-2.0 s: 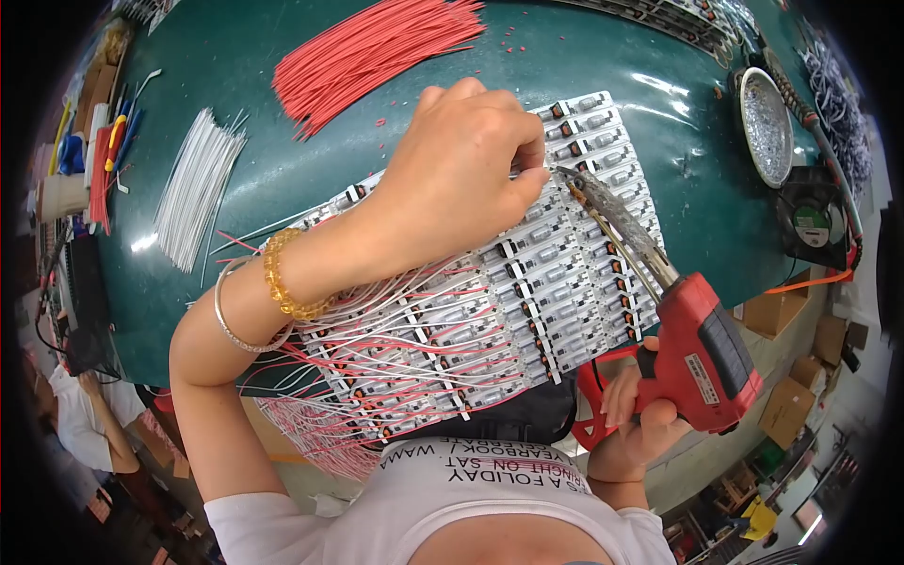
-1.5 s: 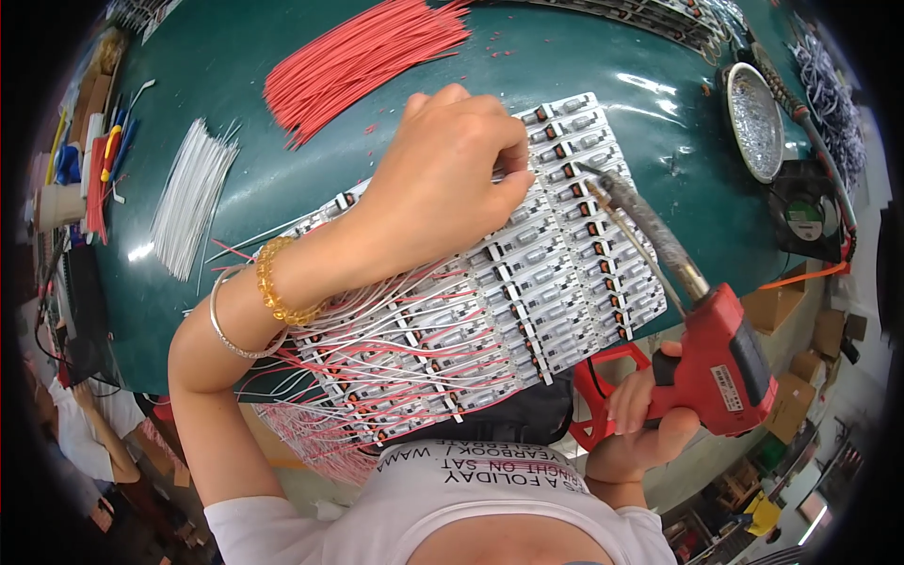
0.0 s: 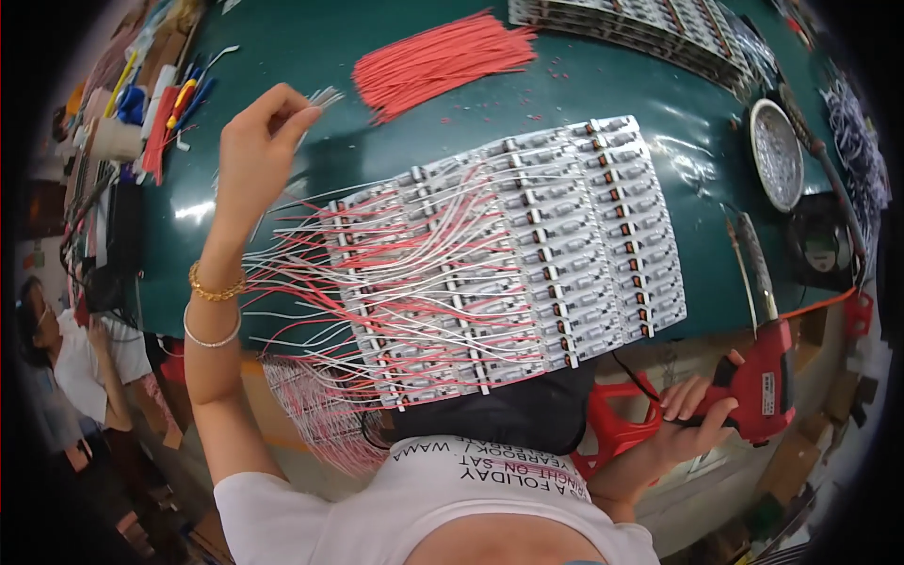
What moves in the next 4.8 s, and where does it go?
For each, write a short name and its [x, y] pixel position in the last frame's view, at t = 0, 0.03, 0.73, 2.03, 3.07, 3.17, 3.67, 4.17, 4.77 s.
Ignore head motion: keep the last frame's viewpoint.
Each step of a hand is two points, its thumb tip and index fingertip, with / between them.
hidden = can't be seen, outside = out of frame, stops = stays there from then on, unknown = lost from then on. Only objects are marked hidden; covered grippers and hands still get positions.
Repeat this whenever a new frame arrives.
red soldering gun: [766, 356] [764, 356] [724, 366] [718, 377] [696, 369] [692, 368] [698, 374] [696, 370] [703, 392]
small bunch of white wires: [314, 105] [312, 107] [551, 194] [592, 207] [581, 214] [580, 214] [582, 211] [580, 210] [586, 227]
left hand: [313, 113]/[304, 118] [313, 113]/[303, 118] [562, 202]/[545, 197] [577, 205]/[567, 208] unknown
right hand: [739, 406]/[736, 349] [734, 410]/[731, 349] [692, 442]/[681, 355] [689, 452]/[671, 368] [665, 445]/[655, 376] [660, 439]/[651, 376] [660, 442]/[657, 366] [656, 439]/[656, 362] [675, 465]/[667, 378]

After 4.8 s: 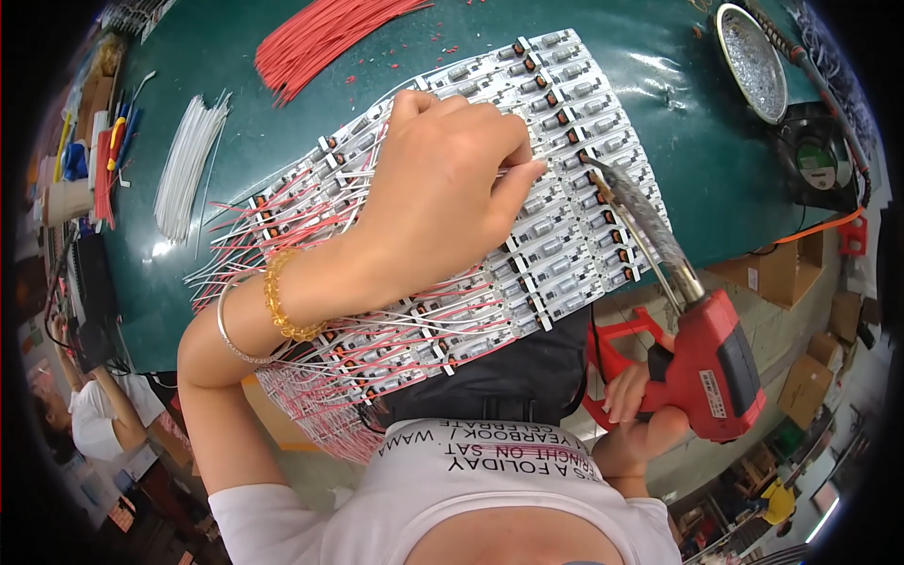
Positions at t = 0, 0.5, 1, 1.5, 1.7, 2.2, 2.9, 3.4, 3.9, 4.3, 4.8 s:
red soldering gun: [709, 336] [700, 324] [710, 332] [693, 343] [698, 348] [714, 357] [695, 360] [696, 364] [693, 367] [702, 366] [713, 376]
small bunch of white wires: [535, 161] [543, 157] [547, 152] [553, 184] [557, 181] [573, 173] [563, 200] [569, 199] [570, 197] [569, 193] [582, 209]
left hand: [529, 171]/[507, 174] [532, 168]/[511, 175] [533, 168]/[515, 173] [544, 187]/[524, 194] [544, 188]/[525, 194] [545, 178]/[539, 178] [550, 206]/[534, 214] [553, 202]/[534, 209] [556, 201]/[529, 205] [554, 201]/[527, 205] [569, 211]/[551, 206]
right hand: [685, 428]/[665, 322] [668, 417]/[646, 329] [679, 424]/[657, 323] [668, 428]/[647, 354] [673, 429]/[653, 352] [679, 441]/[662, 343] [670, 445]/[648, 362] [657, 450]/[654, 356] [654, 441]/[648, 370] [667, 445]/[656, 350] [680, 453]/[665, 359]

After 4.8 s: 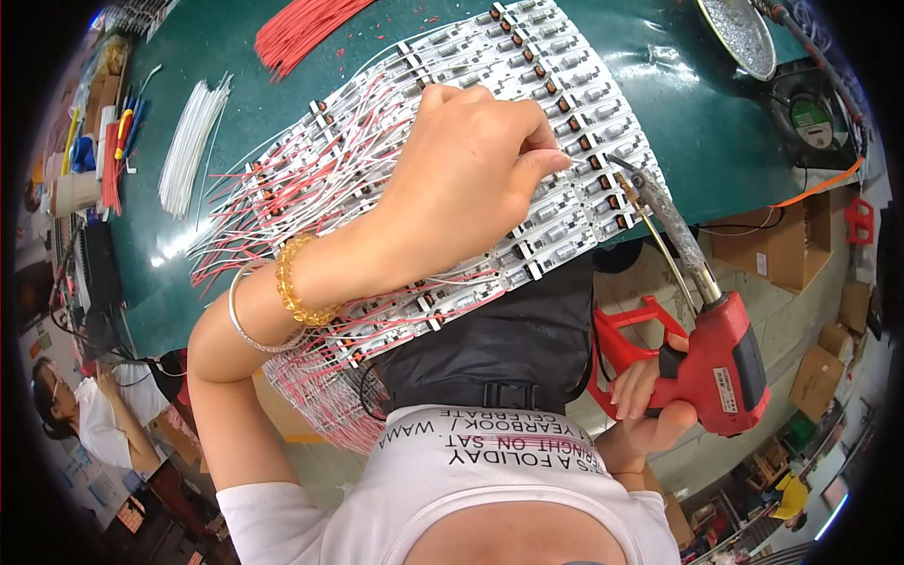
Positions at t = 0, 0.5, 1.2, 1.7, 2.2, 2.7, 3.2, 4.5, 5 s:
red soldering gun: [723, 338] [702, 341] [707, 344] [724, 360] [695, 352] [710, 365] [695, 367] [737, 326] [710, 385]
small bunch of white wires: [568, 160] [571, 160] [572, 162] [580, 179] [571, 186] [572, 189] [578, 208] hidden hidden
left hand: [554, 162]/[536, 159] [558, 163]/[539, 166] [555, 166]/[541, 167] [560, 182]/[545, 183] [554, 193]/[540, 197] [553, 192]/[539, 194] [561, 216]/[552, 215] [220, 117]/[216, 117] [548, 224]/[552, 223]
right hand: [692, 424]/[671, 324] [674, 427]/[657, 335] [673, 431]/[660, 337] [693, 451]/[672, 344] [668, 441]/[651, 348] [678, 452]/[668, 343] [674, 462]/[659, 368] [712, 395]/[698, 319] [675, 461]/[672, 365]

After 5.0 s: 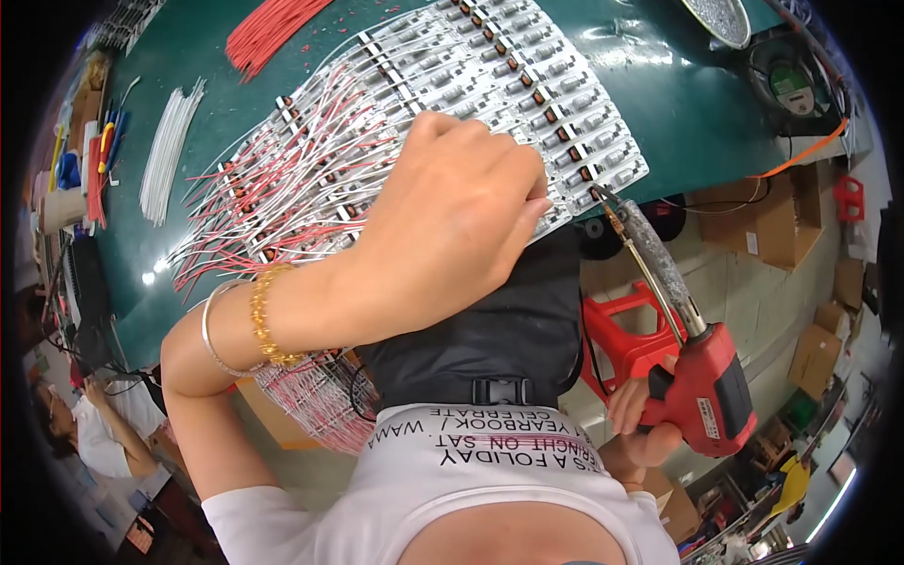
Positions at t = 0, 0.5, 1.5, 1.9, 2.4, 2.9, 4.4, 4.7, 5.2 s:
red soldering gun: [706, 363] [688, 361] [726, 355] [742, 293] [741, 251] [738, 220] [643, 109] [664, 118] [707, 151]
small bunch of red wires: hidden hidden hidden hidden outside outside [407, 34] [407, 34] [404, 23]
left hand: [521, 203]/[524, 201] [525, 213]/[531, 211] [524, 212]/[529, 210] [379, 44]/[368, 14] outside [383, 1]/[365, 13] [429, 28]/[402, 36] [431, 26]/[404, 34] [429, 16]/[406, 21]
right hand: [675, 446]/[665, 346] [662, 447]/[649, 353] [689, 444]/[672, 337] [720, 378]/[695, 288] [722, 314]/[697, 252] [688, 310]/[701, 207] [624, 197]/[612, 161] [648, 216]/[625, 159] [716, 265]/[649, 177]

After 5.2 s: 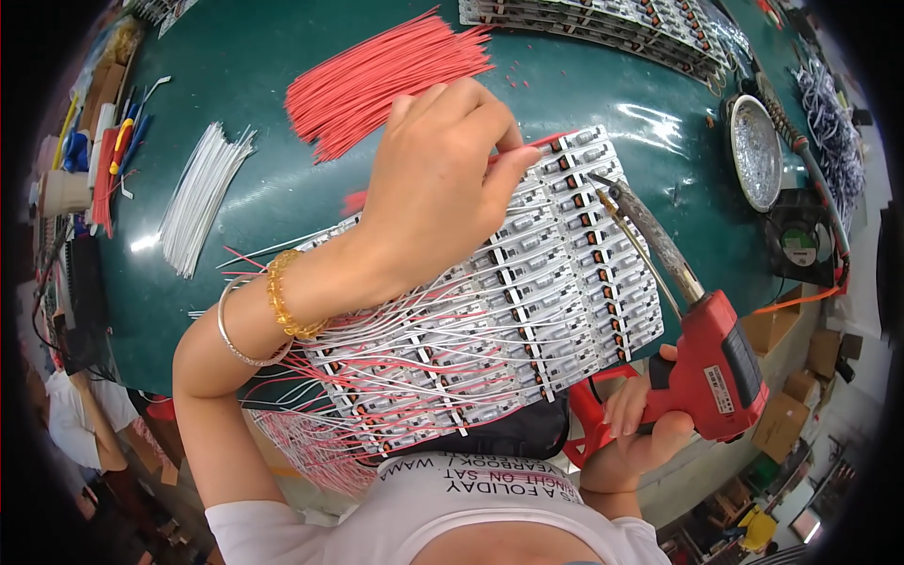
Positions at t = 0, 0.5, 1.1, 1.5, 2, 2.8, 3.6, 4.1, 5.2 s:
red soldering gun: [712, 338] [687, 318] [687, 327] [710, 344] [685, 341] [688, 348] [703, 370] [676, 360] [696, 375]
small bunch of red wires: [500, 155] [525, 179] [526, 177] [526, 151] [489, 205] [486, 207] [522, 214] [522, 219] [523, 232]
left hand: [526, 156]/[502, 154] [530, 183]/[509, 183] [527, 181]/[508, 180] [522, 166]/[514, 158] [517, 207]/[491, 207] [515, 207]/[490, 204] [545, 219]/[518, 221] [545, 221]/[518, 223] [546, 236]/[524, 233]
right hand: [690, 431]/[661, 336] [670, 415]/[639, 342] [651, 418]/[644, 340] [684, 430]/[658, 345] [663, 430]/[634, 348] [650, 440]/[638, 353] [680, 453]/[651, 366] [644, 440]/[631, 378] [672, 456]/[645, 370]

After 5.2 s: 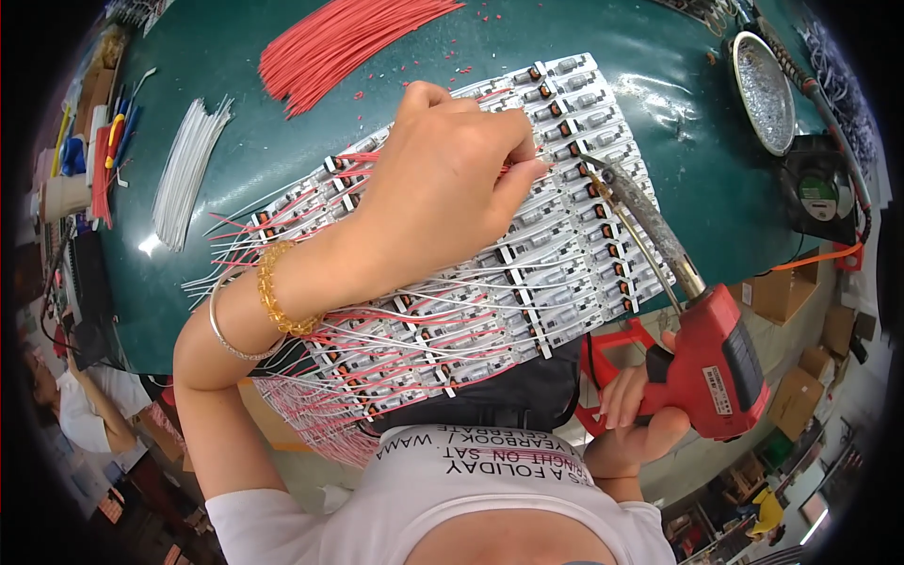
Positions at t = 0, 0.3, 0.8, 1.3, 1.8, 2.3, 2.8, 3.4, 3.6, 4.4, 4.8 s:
red soldering gun: [713, 332] [700, 325] [703, 337] [715, 339] [695, 356] [703, 362] [687, 350] [702, 351] [712, 354] [717, 379] [691, 360]
small bunch of red wires: [507, 168] [508, 174] [509, 174] [524, 159] [523, 191] [531, 190] [526, 189] [505, 164] [525, 159] [540, 193] [551, 200]
left hand: [533, 171]/[508, 169] [525, 169]/[512, 175] [525, 169]/[512, 175] [533, 175]/[538, 161] [539, 188]/[522, 189] [538, 192]/[523, 189] [539, 189]/[520, 188] [526, 174]/[537, 161] [511, 164]/[541, 148] [550, 199]/[542, 196] [550, 204]/[540, 202]
right hand: [687, 425]/[657, 326] [672, 423]/[648, 339] [662, 430]/[651, 337] [684, 429]/[659, 333] [674, 449]/[651, 353] [667, 451]/[653, 359] [652, 441]/[645, 350] [662, 445]/[647, 346] [679, 440]/[659, 345] [681, 458]/[660, 364] [658, 445]/[639, 360]

